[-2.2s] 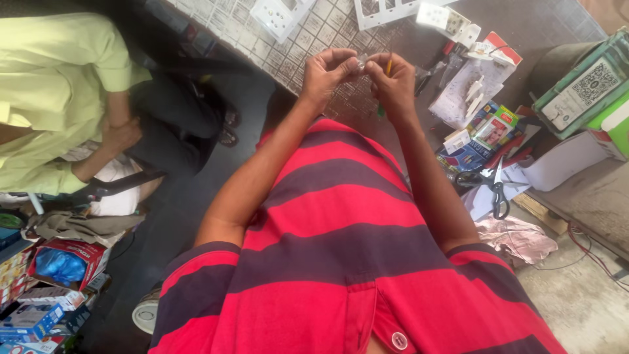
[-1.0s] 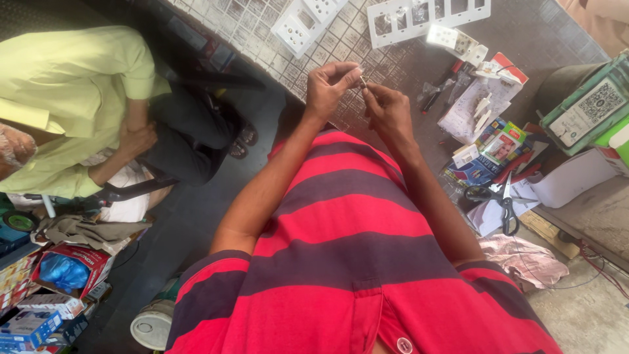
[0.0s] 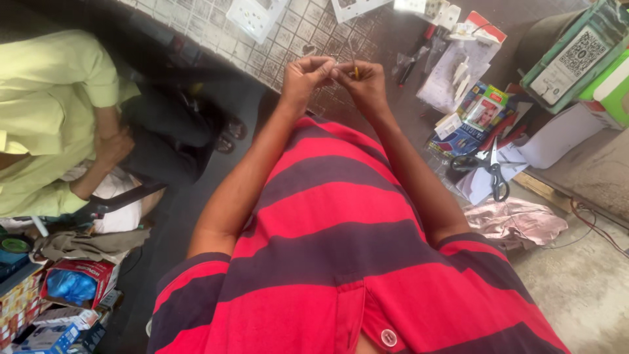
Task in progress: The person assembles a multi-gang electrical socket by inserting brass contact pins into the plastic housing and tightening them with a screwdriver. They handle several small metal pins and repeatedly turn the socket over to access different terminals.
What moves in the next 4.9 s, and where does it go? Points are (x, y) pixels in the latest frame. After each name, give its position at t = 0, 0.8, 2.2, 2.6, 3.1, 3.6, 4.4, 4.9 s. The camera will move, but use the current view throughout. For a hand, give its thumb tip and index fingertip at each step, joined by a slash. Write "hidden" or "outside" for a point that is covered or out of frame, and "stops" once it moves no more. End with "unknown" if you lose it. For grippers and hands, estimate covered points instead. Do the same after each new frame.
green and yellow screwdriver: (357, 74) (365, 79) (417, 75) (405, 78) (390, 83) (384, 71) (350, 81) (402, 88)
small clear plastic screw packet: (334, 67) (337, 68) (369, 35) (397, 36) stops
small clear plastic screw packet: hidden hidden hidden (448, 48) (367, 71) (350, 61) (342, 61) (343, 70)
left hand: (332, 61)/(336, 57) (335, 61)/(334, 58) (351, 53)/(354, 20) (355, 81)/(355, 62) (361, 67)/(363, 65) (347, 63)/(341, 34) (342, 57)/(341, 54) (339, 78)/(334, 65)
right hand: (332, 71)/(332, 69) (341, 66)/(340, 70) (419, 68)/(420, 60) (441, 52)/(449, 49) (368, 75)/(369, 77) (352, 66)/(354, 64) (345, 75)/(344, 79) (383, 73)/(385, 69)

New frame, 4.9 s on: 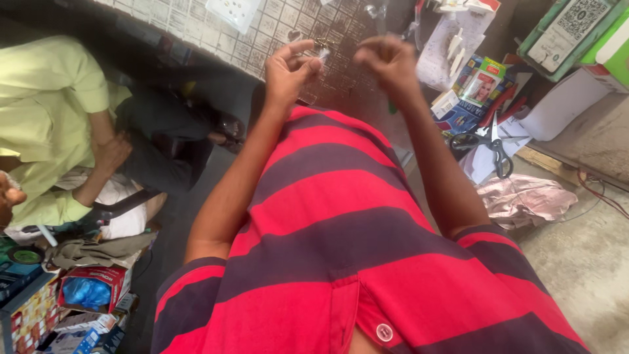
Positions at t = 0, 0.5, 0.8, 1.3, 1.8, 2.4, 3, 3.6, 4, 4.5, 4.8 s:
green and yellow screwdriver: (386, 67) (335, 68) (337, 67) (352, 66) (351, 70) (351, 67) (356, 77) (373, 55) (378, 64) stops
small clear plastic screw packet: (322, 55) (322, 58) (317, 55) (323, 54) (325, 51) (325, 51) (340, 68) (389, 36) (395, 41) stops
left hand: (319, 64)/(313, 50) (320, 60)/(317, 58) (321, 50)/(319, 54) (323, 39)/(322, 43) (325, 54)/(317, 45) (322, 56)/(316, 46) (323, 71)/(325, 64) (284, 55)/(284, 50) (294, 48)/(292, 40) (316, 51)/(318, 42) (321, 44)/(326, 43)
right hand: (364, 53)/(366, 49) (317, 68)/(318, 65) (319, 67)/(321, 66) (329, 56)/(328, 57) (327, 63)/(327, 64) (327, 58)/(325, 60) (333, 78)/(339, 77) (367, 59)/(374, 41) (337, 49)/(338, 36) (333, 51)/(338, 47) (321, 54)/(325, 50)

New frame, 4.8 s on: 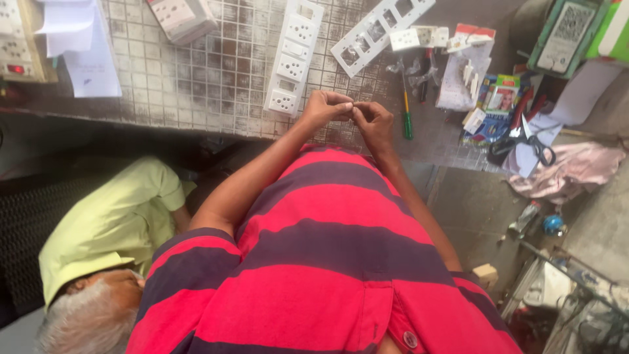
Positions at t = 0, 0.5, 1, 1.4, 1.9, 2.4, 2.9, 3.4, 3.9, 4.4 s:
white plate fitted with sockets: (295, 54) (295, 54) (295, 54) (295, 54) (295, 54) (295, 54) (295, 54) (292, 56) (293, 54) (295, 69)
left hand: (353, 102)/(354, 99) (358, 82)/(347, 106) (343, 64)/(354, 59) (350, 95)/(351, 87) (325, 83)/(324, 75) (274, 61)/(267, 57) (277, 57)/(268, 53) (287, 65)/(286, 62) (296, 46)/(294, 39) (296, 52)/(296, 48)
right hand: (354, 109)/(355, 104) (350, 105)/(349, 104) (343, 100)/(343, 98) (348, 103)/(350, 100) (340, 93)/(341, 92) (291, 51)/(294, 53) (287, 53)/(294, 50) (291, 71)/(291, 69) (304, 58)/(307, 60) (305, 66)/(308, 65)

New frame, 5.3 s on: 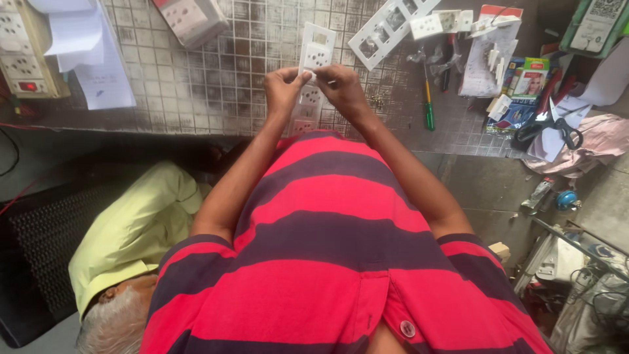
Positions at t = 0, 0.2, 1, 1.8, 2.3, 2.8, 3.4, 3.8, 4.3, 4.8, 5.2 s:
left hand: (311, 69)/(308, 66) (312, 69)/(310, 66) (316, 79)/(314, 73) (316, 77)/(312, 69) (318, 77)/(312, 68) (320, 75)/(320, 64) (314, 77)/(311, 66) stops
right hand: (313, 77)/(312, 70) (308, 79)/(306, 74) (314, 78)/(319, 79) (310, 63)/(318, 78) (311, 76)/(321, 74) (317, 65)/(322, 73) (311, 71)/(316, 73) (309, 72)/(313, 77) (307, 70)/(316, 74) stops

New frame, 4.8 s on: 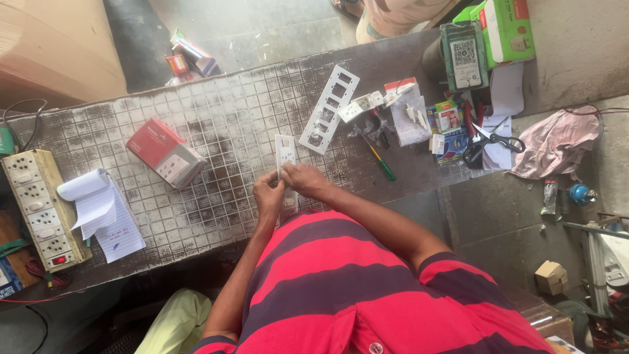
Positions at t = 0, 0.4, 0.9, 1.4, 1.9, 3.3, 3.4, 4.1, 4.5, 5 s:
white plate fitted with sockets: (286, 173) (285, 174) (286, 174) (286, 174) (287, 174) (285, 174) (285, 174) (283, 178) (283, 182) (273, 182)
left hand: (285, 177)/(280, 169) (285, 175)/(279, 169) (285, 176)/(279, 169) (285, 176)/(279, 169) (286, 176)/(281, 170) (285, 175)/(280, 169) (286, 176)/(280, 169) (279, 171)/(272, 168) (277, 171)/(275, 167) (266, 179)/(267, 174)
right hand: (279, 170)/(286, 173) (277, 169)/(284, 169) (278, 170)/(284, 170) (278, 170)/(287, 170) (279, 169)/(287, 173) (277, 170)/(285, 169) (278, 171)/(287, 170) (304, 177)/(307, 183) (339, 171)/(337, 165) (358, 173)/(357, 167)

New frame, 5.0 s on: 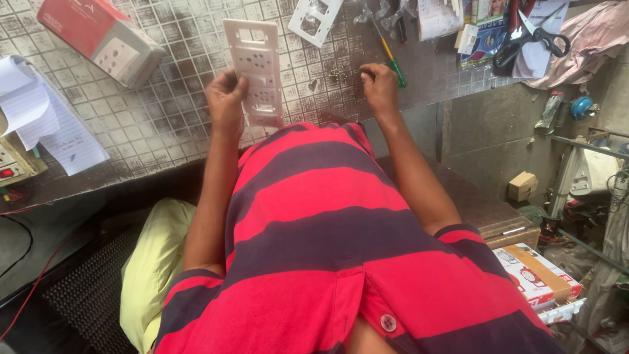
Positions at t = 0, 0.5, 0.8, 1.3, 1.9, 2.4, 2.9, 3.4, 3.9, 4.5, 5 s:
white plate fitted with sockets: (257, 79) (259, 201) (247, 199) (254, 202) (258, 204) (268, 195) (273, 200) (282, 198) (271, 203) stops
left hand: (248, 75)/(249, 68) (245, 172)/(249, 180) (230, 176)/(237, 178) (243, 179)/(241, 180) (250, 184)/(251, 184) (257, 175)/(265, 163) (252, 186)/(258, 167) (264, 179)/(271, 157) (257, 177)/(263, 163) stops
right hand: (361, 72)/(361, 63) (385, 71)/(382, 64) (402, 80)/(401, 74) (337, 83)/(340, 73) (328, 81)/(329, 73) (291, 62)/(293, 62) (298, 71)/(302, 69) (291, 163)/(287, 158) (278, 176)/(272, 170) (278, 182)/(277, 173) (278, 180)/(280, 175)

